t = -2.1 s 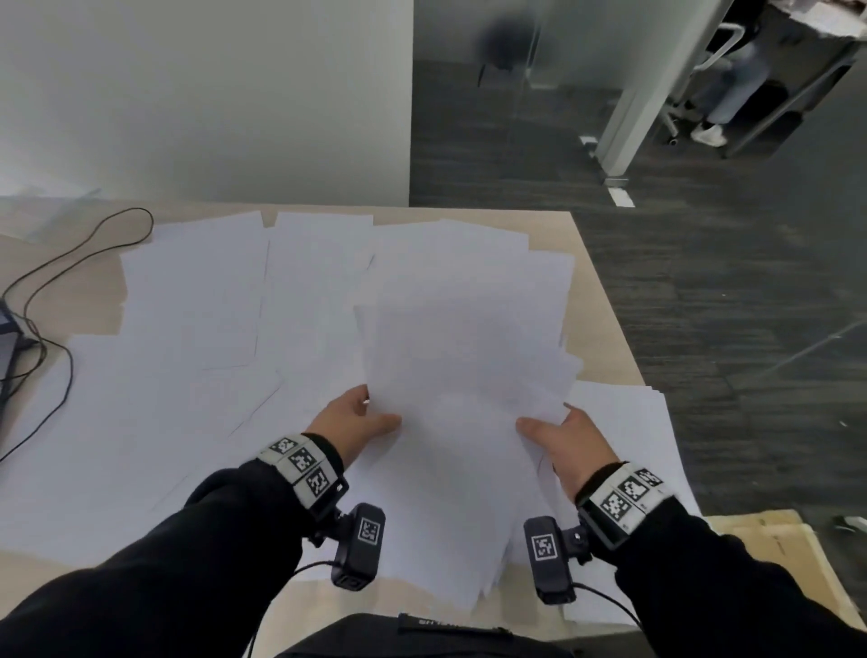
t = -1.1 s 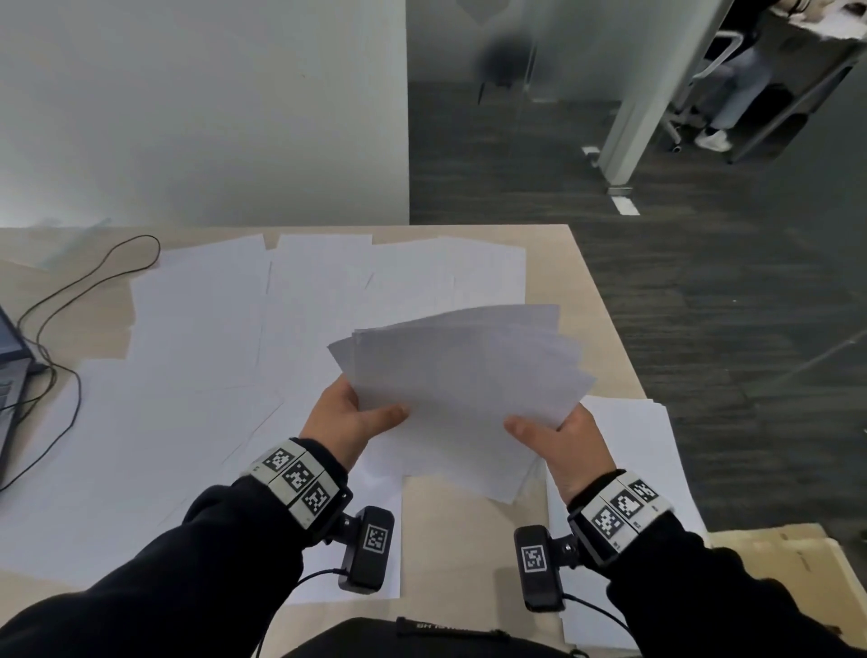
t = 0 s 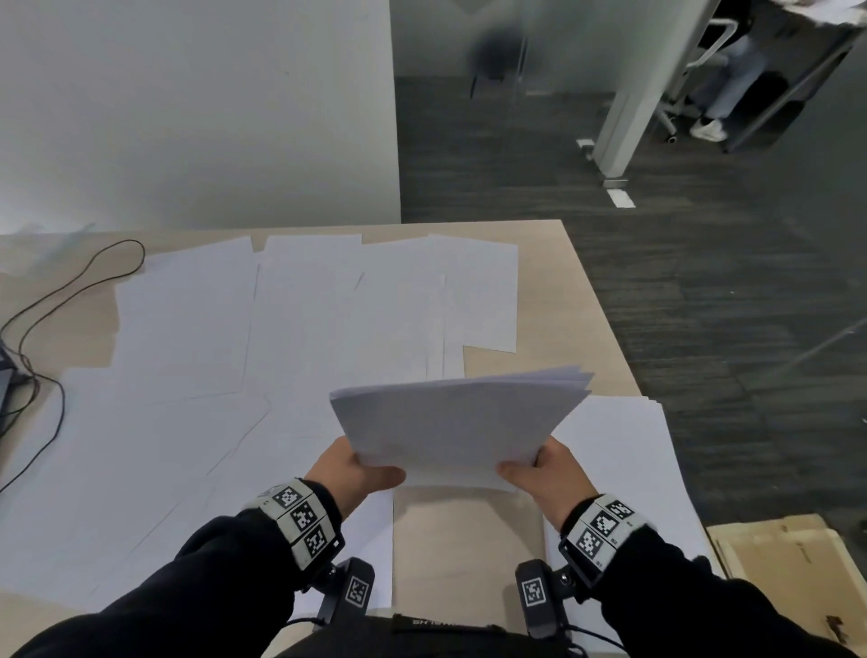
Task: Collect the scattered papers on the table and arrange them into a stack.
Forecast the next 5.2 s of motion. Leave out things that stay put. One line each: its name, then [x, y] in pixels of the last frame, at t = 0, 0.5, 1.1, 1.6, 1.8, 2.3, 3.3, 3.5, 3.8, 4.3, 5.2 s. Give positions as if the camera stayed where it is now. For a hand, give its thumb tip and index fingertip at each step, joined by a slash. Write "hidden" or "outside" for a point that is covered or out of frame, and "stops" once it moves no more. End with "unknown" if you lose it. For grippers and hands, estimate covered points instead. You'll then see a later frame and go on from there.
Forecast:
bunch of white paper sheets: [458, 427] [524, 456] [596, 516] [611, 501] stops
bunch of white paper sheets: hidden hidden hidden [315, 523] [315, 523] [292, 498] [286, 495] [286, 495] [283, 495] [294, 497] [342, 541]
left hand: [405, 477]/[410, 441] [474, 462]/[473, 451] [433, 475]/[438, 472] [186, 510]/[172, 474] [120, 532]/[82, 487] [117, 543]/[107, 489] [162, 578]/[156, 494] [164, 580]/[158, 493] [162, 580]/[157, 494] [171, 608]/[191, 520] [198, 535]/[198, 480]
right hand: [503, 468]/[499, 439] [608, 497]/[592, 472] [667, 524]/[677, 504] [412, 481]/[408, 473] [384, 500]/[388, 475] [366, 511]/[384, 489] [311, 484]/[337, 488] [312, 482]/[341, 488] [312, 471]/[328, 473] [285, 505]/[311, 498] [375, 548]/[391, 544]

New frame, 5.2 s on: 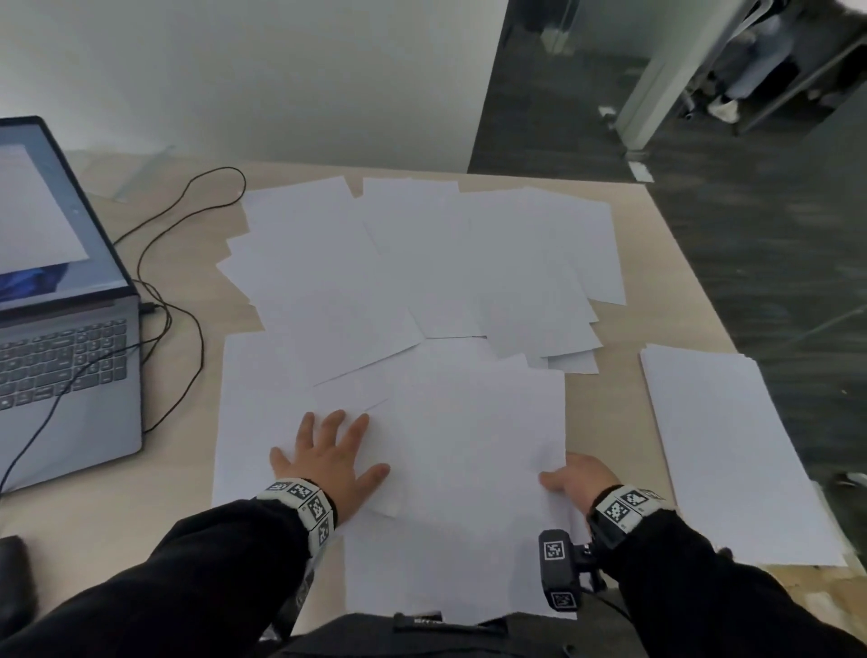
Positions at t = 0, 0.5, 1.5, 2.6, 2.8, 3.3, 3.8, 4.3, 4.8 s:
bunch of white paper sheets: [467, 475] [520, 471] [462, 435] [485, 425] [479, 419] [486, 385] [494, 396] [455, 455] [448, 425]
left hand: [385, 461]/[363, 412] [369, 451]/[353, 413] [339, 432]/[342, 431] [341, 428]/[344, 428] [346, 433]/[364, 424] [384, 441]/[387, 421] [385, 433]/[385, 426] [359, 419]/[353, 422] [408, 413]/[406, 406]
right hand: [540, 476]/[544, 473] [612, 472]/[600, 465] [543, 465]/[544, 465] [557, 428]/[553, 424] [548, 423]/[542, 416] [550, 402]/[547, 395] [556, 417]/[553, 412] [541, 468]/[537, 459] [492, 440]/[510, 417]

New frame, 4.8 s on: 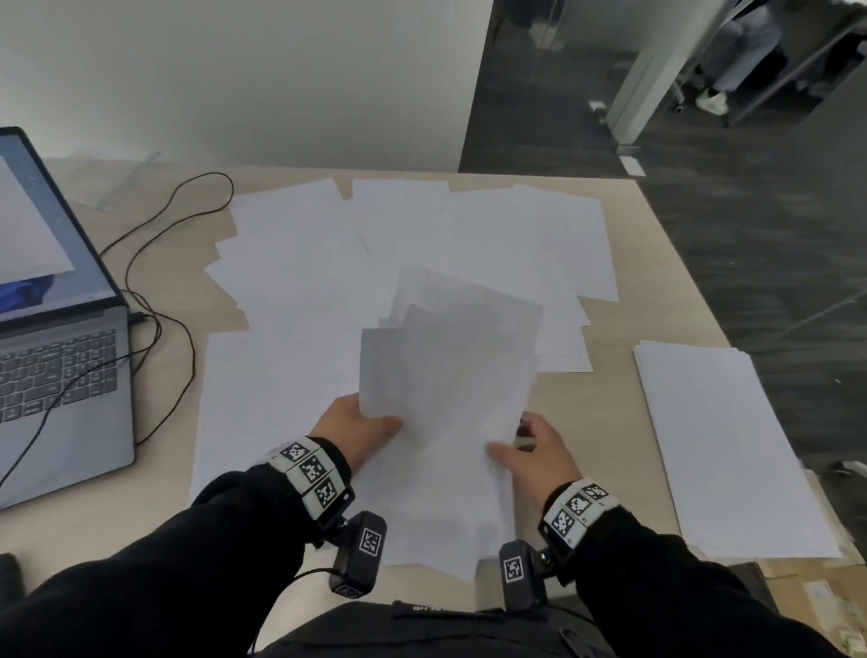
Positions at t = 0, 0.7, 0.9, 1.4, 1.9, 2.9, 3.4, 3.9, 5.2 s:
bunch of white paper sheets: [727, 441] [727, 441] [727, 441] [727, 441] [712, 436] [724, 371] stops
bunch of white paper sheets: [444, 427] [447, 395] [455, 401] [550, 377] hidden hidden hidden hidden hidden
bunch of white paper sheets: hidden hidden hidden hidden hidden [542, 287] [522, 291] [517, 293] [610, 271]
left hand: [403, 418]/[400, 412] [391, 410]/[394, 380] [399, 408]/[397, 378] [520, 378]/[502, 372] [680, 404]/[671, 407] [467, 362]/[465, 344] [480, 334]/[455, 290] [484, 349]/[459, 299] [480, 352]/[456, 313]
right hand: [488, 442]/[505, 419] [509, 417]/[499, 391] [524, 421]/[511, 396] [626, 384]/[618, 386] [793, 436]/[786, 437] [608, 332]/[599, 327] [564, 296]/[570, 289] [550, 296]/[549, 304] [633, 308]/[634, 316]

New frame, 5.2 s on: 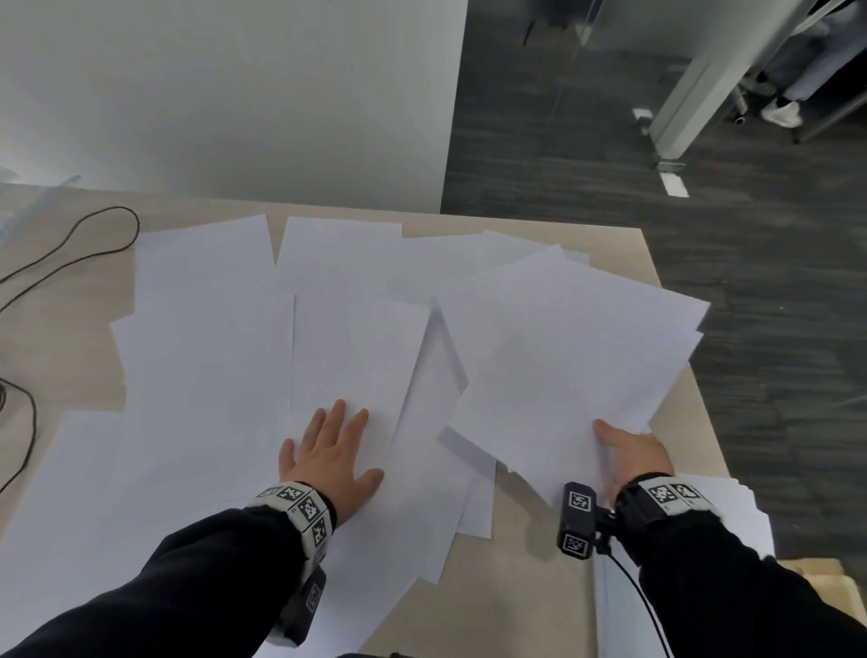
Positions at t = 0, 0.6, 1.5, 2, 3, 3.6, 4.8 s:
bunch of white paper sheets: [569, 366] [506, 442] [472, 412] [395, 391] [444, 393] [430, 387] [430, 391]
few white paper sheets: [536, 291] [536, 291] [536, 291] [513, 304] [589, 344] [549, 344] [515, 320]
left hand: [378, 464]/[362, 405] [394, 424]/[394, 433] [406, 419]/[383, 393] [358, 413]/[355, 416] [397, 410]/[394, 411] [388, 410]/[388, 409] [390, 409]/[389, 405]
right hand: [594, 420]/[598, 426] [558, 474]/[556, 460] [519, 426]/[517, 404] [490, 356]/[495, 336] [627, 400]/[650, 377] [575, 373]/[615, 353] [518, 373]/[556, 357]

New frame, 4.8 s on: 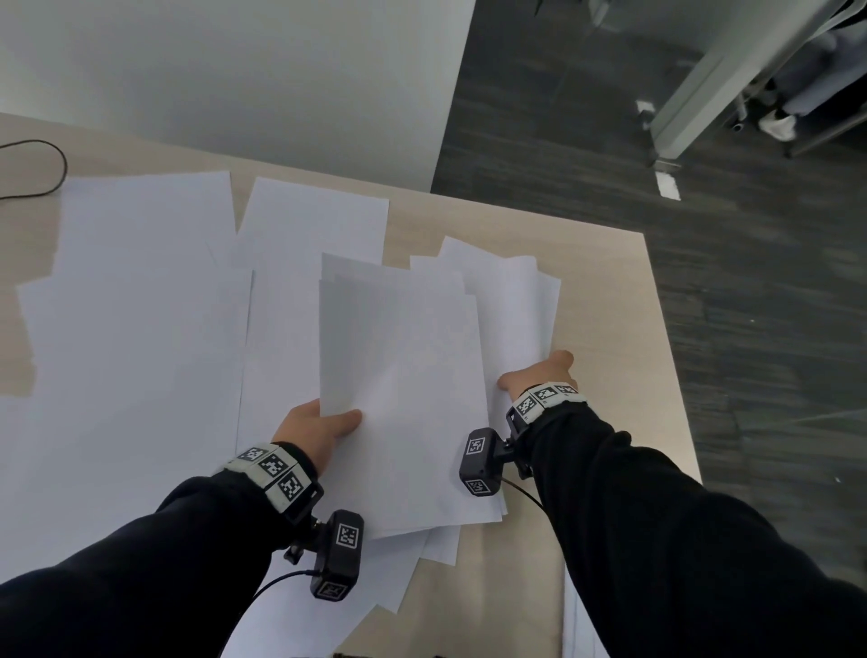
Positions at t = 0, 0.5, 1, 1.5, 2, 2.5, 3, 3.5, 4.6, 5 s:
bunch of white paper sheets: [406, 400] [408, 401] [410, 402] [450, 430] [539, 571] [641, 549] [774, 648] outside outside [675, 625]
few white paper sheets: [508, 326] [510, 323] [513, 329] [595, 421] hidden hidden hidden hidden hidden hidden
left hand: [359, 415]/[359, 410] [359, 416]/[359, 412] [360, 417]/[362, 412] [395, 440]/[397, 439] [508, 573]/[489, 556] [588, 552]/[563, 492] [709, 633]/[708, 593] outside/[751, 639] outside/[636, 644] [484, 605]/[496, 609]
right hand: [504, 383]/[546, 368] [508, 381]/[548, 364] [514, 369]/[529, 372] [601, 460]/[595, 471] [619, 599]/[609, 603] [752, 629]/[737, 619] outside outside outside/[736, 645] [676, 626]/[669, 591]

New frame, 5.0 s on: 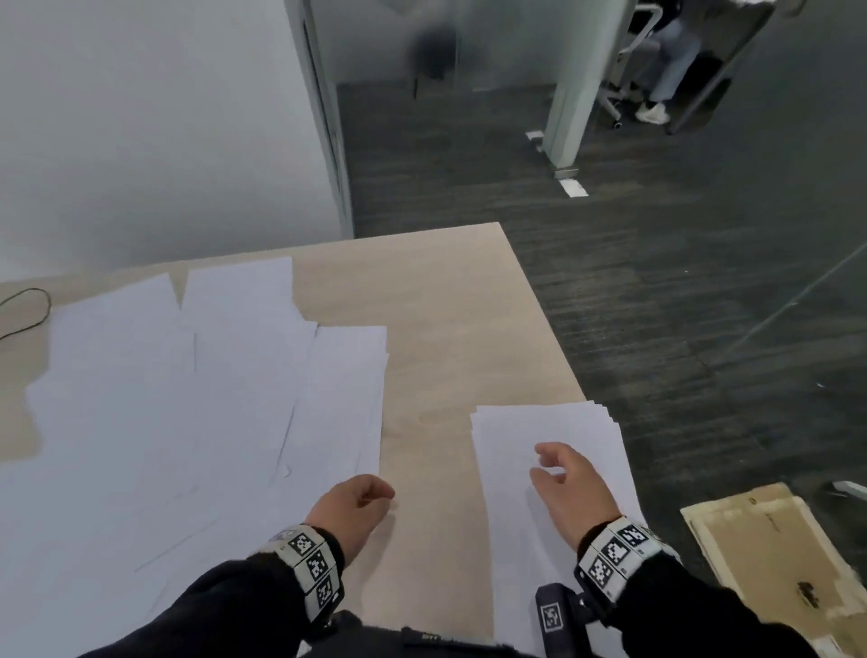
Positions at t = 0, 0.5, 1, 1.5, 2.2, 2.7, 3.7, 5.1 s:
bunch of white paper sheets: [325, 414] [325, 414] [305, 417] [296, 427] [324, 413] [416, 383] [358, 444] [537, 490]
left hand: [387, 499]/[394, 496] [168, 537]/[161, 486] [199, 492]/[195, 436] [186, 469]/[180, 418] [210, 478]/[208, 423] [208, 458]/[201, 424] [308, 490]/[313, 454] [249, 513]/[241, 481]
right hand: [535, 471]/[531, 451] [370, 449]/[382, 433] [334, 444]/[360, 425] [327, 434]/[330, 434] [345, 435]/[349, 431] [439, 437]/[436, 442] [404, 494]/[406, 460] [419, 476]/[411, 466]

